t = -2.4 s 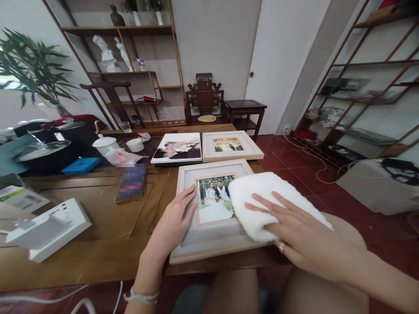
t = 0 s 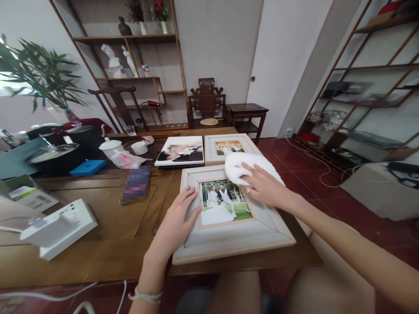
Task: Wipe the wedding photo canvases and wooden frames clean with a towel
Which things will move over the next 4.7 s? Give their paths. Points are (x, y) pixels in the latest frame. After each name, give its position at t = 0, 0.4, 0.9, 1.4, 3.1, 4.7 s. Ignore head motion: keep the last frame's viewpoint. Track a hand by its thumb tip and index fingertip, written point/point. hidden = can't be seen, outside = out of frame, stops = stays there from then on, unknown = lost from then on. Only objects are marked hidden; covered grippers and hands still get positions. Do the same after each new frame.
white fluffy towel: (252, 172) (248, 220) (222, 172) (239, 227) (286, 224) (286, 224)
wooden frame with green garden wedding photo: (225, 201) (225, 201) (225, 201) (225, 201) (239, 142) (300, 111)
wooden frame with golden arch wedding photo: (230, 147) (230, 147) (230, 147) (230, 147) hidden (239, 138)
left hand: (200, 206)/(202, 194) (198, 204)/(202, 193) (193, 201)/(193, 185) (192, 199)/(173, 184) (203, 138)/(207, 137) (213, 152)/(211, 147)
right hand: (245, 186)/(235, 184) (238, 254)/(224, 251) (210, 192)/(202, 187) (248, 260)/(233, 264) (309, 151)/(288, 155) (368, 135)/(367, 125)

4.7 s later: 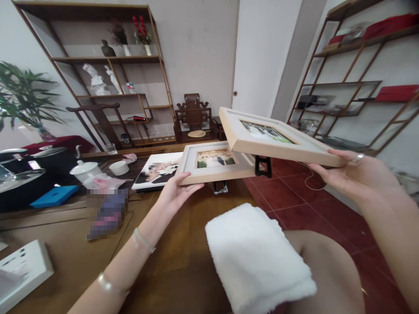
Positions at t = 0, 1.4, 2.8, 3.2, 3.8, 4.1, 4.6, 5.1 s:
white fluffy towel: (255, 257) (255, 257) (295, 230) (301, 209) (286, 184) (236, 230) (237, 204) (229, 192)
wooden frame with green garden wedding photo: (267, 133) hidden (211, 164) stops
wooden frame with golden arch wedding photo: (215, 159) hidden hidden (182, 232) (191, 229) (198, 229) stops

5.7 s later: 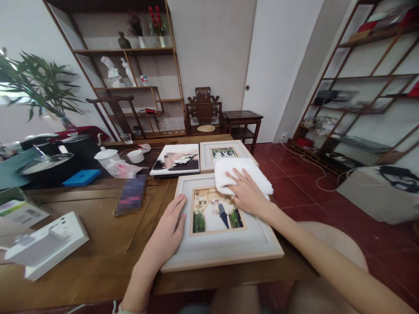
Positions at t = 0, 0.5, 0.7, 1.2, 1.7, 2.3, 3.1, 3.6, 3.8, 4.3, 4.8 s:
white fluffy towel: (241, 177) (260, 236) (253, 198) (254, 215) (248, 186) (261, 248) (238, 192) (239, 224) (229, 185) (242, 229) (228, 185)
right hand: (236, 195)/(223, 187) (256, 275)/(231, 255) (244, 217)/(227, 205) (244, 247)/(228, 236) (242, 203)/(224, 191) (246, 289)/(230, 276) (229, 214)/(218, 206) (227, 258)/(212, 244) (222, 205)/(210, 194) (225, 263)/(218, 255) (224, 212)/(209, 204)

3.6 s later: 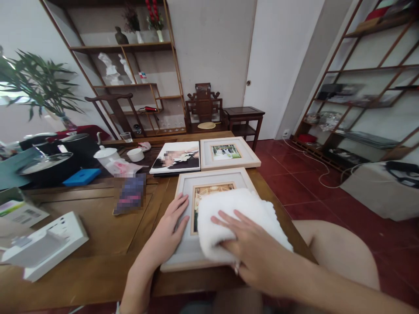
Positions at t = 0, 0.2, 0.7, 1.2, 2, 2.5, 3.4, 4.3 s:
white fluffy towel: (241, 224) (231, 183) (245, 229) (229, 183) (225, 223) (213, 178) (222, 183) (247, 179)
right hand: (230, 260)/(214, 245) (223, 205)/(210, 193) (227, 266)/(220, 256) (226, 212)/(209, 203) (221, 255)/(206, 246) (211, 199)/(199, 194) (217, 202)/(203, 194) (244, 195)/(228, 191)

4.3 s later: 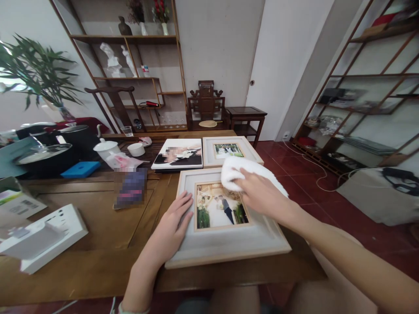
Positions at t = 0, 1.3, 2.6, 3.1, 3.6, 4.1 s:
white fluffy towel: (252, 178) (245, 173) (269, 233) (245, 172) (261, 241) (244, 174)
right hand: (248, 194)/(231, 190) (240, 195)/(231, 191) (253, 270)/(240, 261) (232, 186)/(226, 179) (245, 294)/(236, 276) (231, 187)/(223, 181)

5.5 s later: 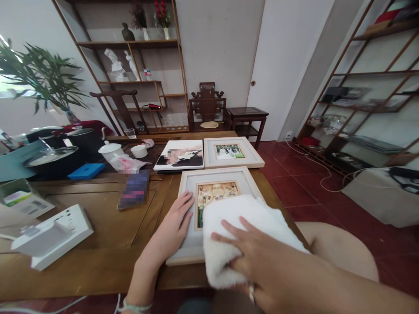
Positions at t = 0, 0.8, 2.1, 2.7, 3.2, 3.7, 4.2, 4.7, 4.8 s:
white fluffy towel: (249, 238) (232, 194) (234, 235) (220, 176) (220, 227) (279, 214) (228, 175) (223, 174) (237, 173)
left hand: (192, 211)/(198, 198) (193, 211)/(198, 197) (189, 210)/(195, 197) (192, 208)/(192, 189) (188, 206)/(191, 191) (195, 211)/(197, 198) stops
right hand: (232, 286)/(220, 270) (222, 221)/(213, 217) (225, 277)/(214, 263) (209, 197)/(200, 191) (205, 268)/(202, 258) (278, 244)/(261, 246) (219, 193)/(205, 187) (222, 191)/(212, 190) (234, 189)/(225, 189)

